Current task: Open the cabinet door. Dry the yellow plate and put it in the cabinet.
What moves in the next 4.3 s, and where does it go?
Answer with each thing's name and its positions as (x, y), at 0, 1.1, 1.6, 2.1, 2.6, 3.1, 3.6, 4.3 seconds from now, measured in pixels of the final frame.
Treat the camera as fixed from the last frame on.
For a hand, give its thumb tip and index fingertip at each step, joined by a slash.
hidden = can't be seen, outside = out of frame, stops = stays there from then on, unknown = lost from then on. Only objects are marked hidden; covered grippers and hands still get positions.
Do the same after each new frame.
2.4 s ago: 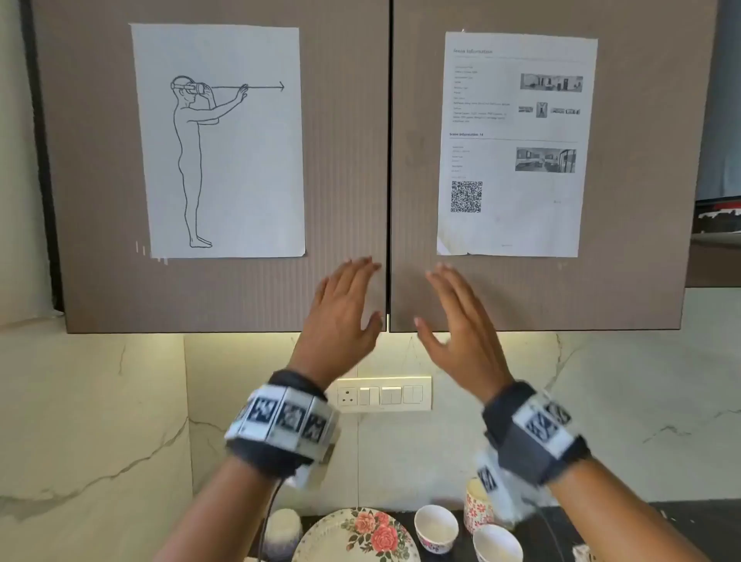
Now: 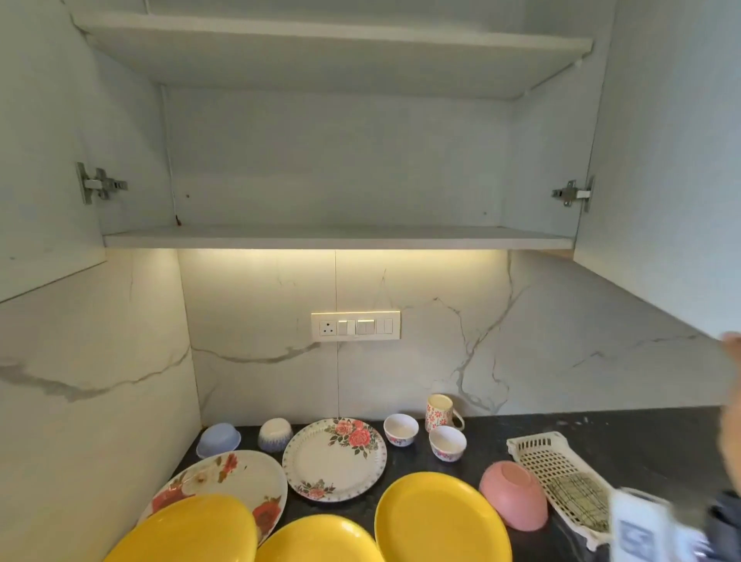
checked dish cloth: (582, 498) (582, 498) (582, 498) (582, 498) (582, 498) (582, 493) (591, 473) (513, 515)

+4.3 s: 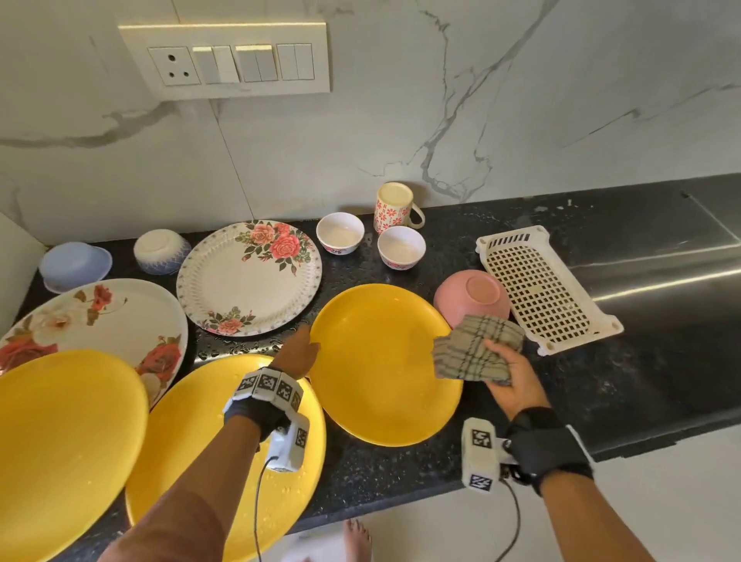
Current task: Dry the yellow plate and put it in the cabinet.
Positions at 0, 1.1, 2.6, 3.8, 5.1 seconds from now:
yellow plate: (384, 364) (298, 344) (241, 321) (186, 311) (187, 270)
checked dish cloth: (477, 350) (256, 269) (363, 296) (181, 255) (322, 279)
left hand: (314, 344)/(314, 338) (249, 407)/(203, 298) (144, 336)/(105, 288) (94, 309)/(51, 260) (27, 281)/outside
right hand: (486, 344)/(478, 328) (257, 249)/(265, 218) (358, 323)/(348, 277) (185, 222)/(184, 207) (293, 252)/(309, 254)

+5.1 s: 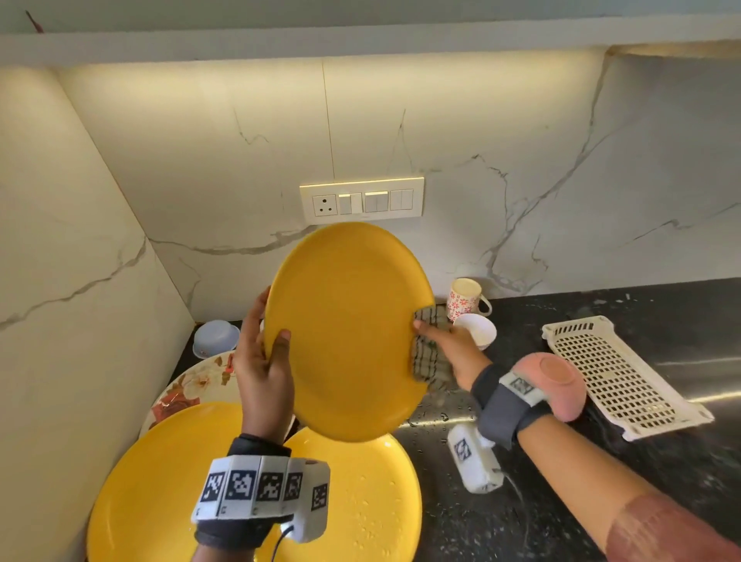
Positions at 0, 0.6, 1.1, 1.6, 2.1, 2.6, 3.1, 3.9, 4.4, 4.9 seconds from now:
yellow plate: (350, 331) (386, 347) (377, 336) (380, 310) (382, 341) (377, 371) (365, 371) (366, 354) (336, 341) (322, 328)
checked dish cloth: (432, 345) (471, 317) (461, 273) (433, 382) (473, 375) (451, 399) (496, 353) (393, 280) (291, 300) (329, 382)
left hand: (288, 328)/(273, 294) (307, 351)/(291, 330) (303, 282)/(311, 305) (318, 336)/(320, 319) (379, 412)/(309, 326) (364, 427)/(368, 425) (349, 384)/(341, 372) (319, 331)/(342, 319) (266, 308)/(295, 294) (235, 319)/(266, 313)
right hand: (412, 324)/(417, 327) (445, 310)/(452, 300) (425, 274)/(435, 258) (416, 359)/(425, 371) (455, 360)/(452, 364) (427, 385)/(433, 386) (518, 308)/(478, 314) (377, 286)/(375, 267) (304, 338)/(269, 300) (350, 401)/(311, 391)

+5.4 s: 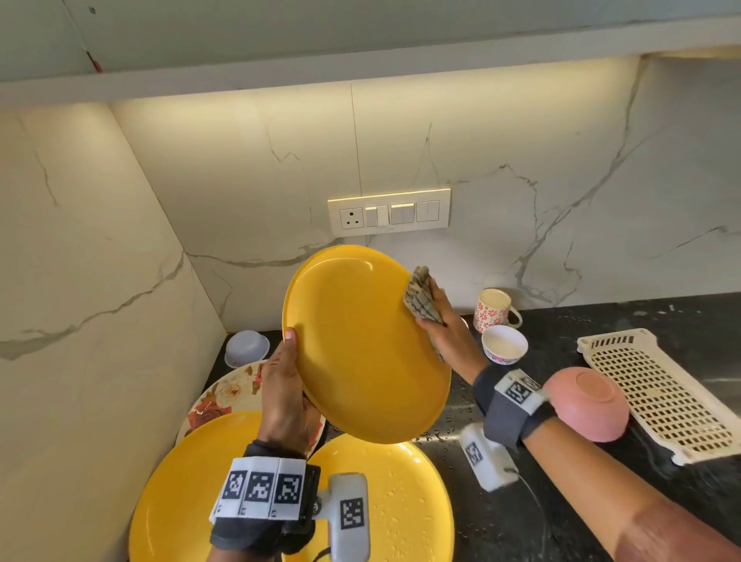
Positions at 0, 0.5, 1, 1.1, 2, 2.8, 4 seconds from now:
yellow plate: (367, 344) (358, 350) (366, 387) (369, 389) (393, 197) outside outside
checked dish cloth: (423, 299) (387, 361) (488, 395) (504, 442) (482, 461) stops
left hand: (292, 329)/(313, 318) (289, 326)/(312, 324) (312, 357)/(328, 353) (311, 360)/(327, 355) (264, 239)/(270, 233) (81, 53)/(86, 64) (50, 50)/(88, 47)
right hand: (413, 314)/(427, 274) (386, 386)/(370, 350) (497, 415)/(493, 382) (490, 466)/(484, 429) (501, 117)/(497, 145) outside outside

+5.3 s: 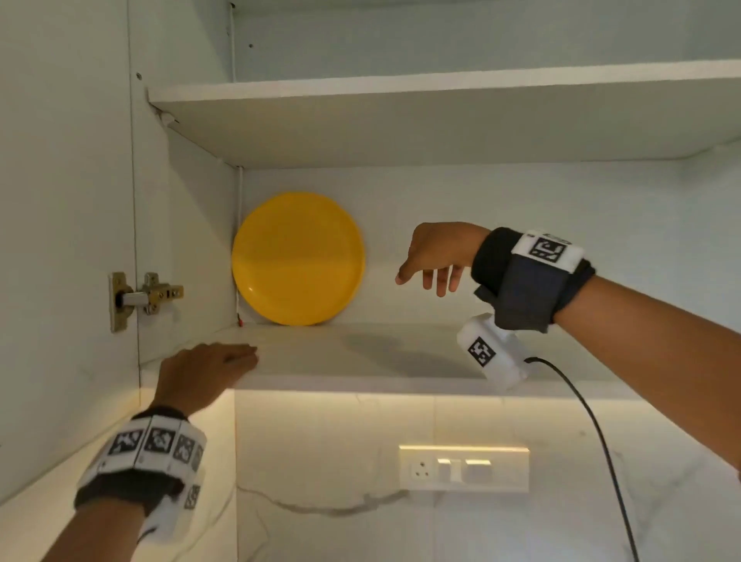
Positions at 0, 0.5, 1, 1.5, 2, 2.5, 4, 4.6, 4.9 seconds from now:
left hand: (252, 357)/(252, 349) outside outside outside outside outside outside outside outside
right hand: (395, 282)/(413, 274) outside outside outside outside outside outside outside outside

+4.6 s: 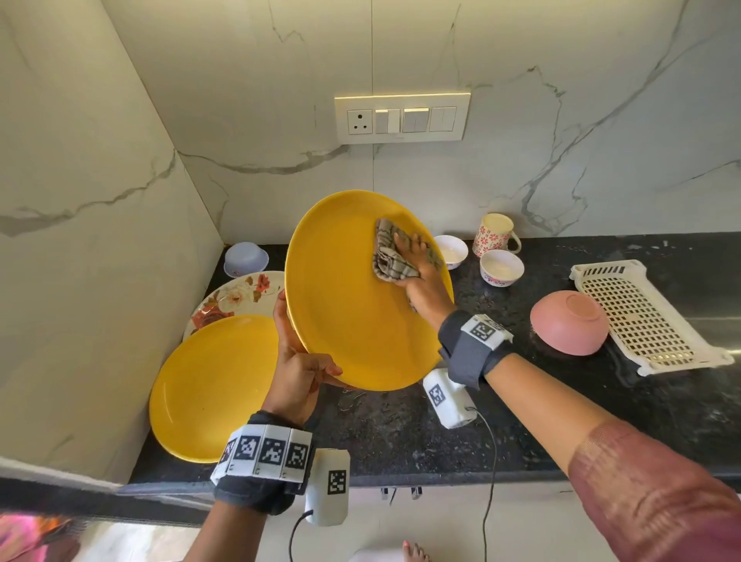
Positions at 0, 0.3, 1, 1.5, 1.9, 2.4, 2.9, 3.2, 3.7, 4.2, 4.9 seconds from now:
yellow plate: (368, 291) (363, 278) (400, 291) (378, 279) (366, 269) (378, 247) (383, 311) (379, 282) (395, 230) (392, 309) (383, 288)
checked dish cloth: (396, 253) (361, 304) (381, 197) (388, 190) (438, 250) (441, 295) (407, 234) (449, 229) (421, 310) (474, 294) (486, 241)
left hand: (336, 368)/(296, 285) (336, 355)/(289, 278) (360, 340)/(334, 267) (323, 342)/(292, 257) (327, 336)/(286, 256) (357, 316)/(323, 269) (349, 248)/(352, 241) (316, 236)/(323, 231) (359, 259)/(339, 245) (396, 380)/(417, 323) (336, 251)/(352, 251)
right hand: (392, 270)/(396, 235) (360, 331)/(346, 284) (376, 224)/(374, 172) (375, 207)/(377, 159) (419, 240)/(427, 233) (423, 289)/(429, 286) (411, 244)/(394, 216) (433, 240)/(444, 215) (408, 295)/(402, 299) (457, 291)/(462, 296) (496, 219)/(476, 218)

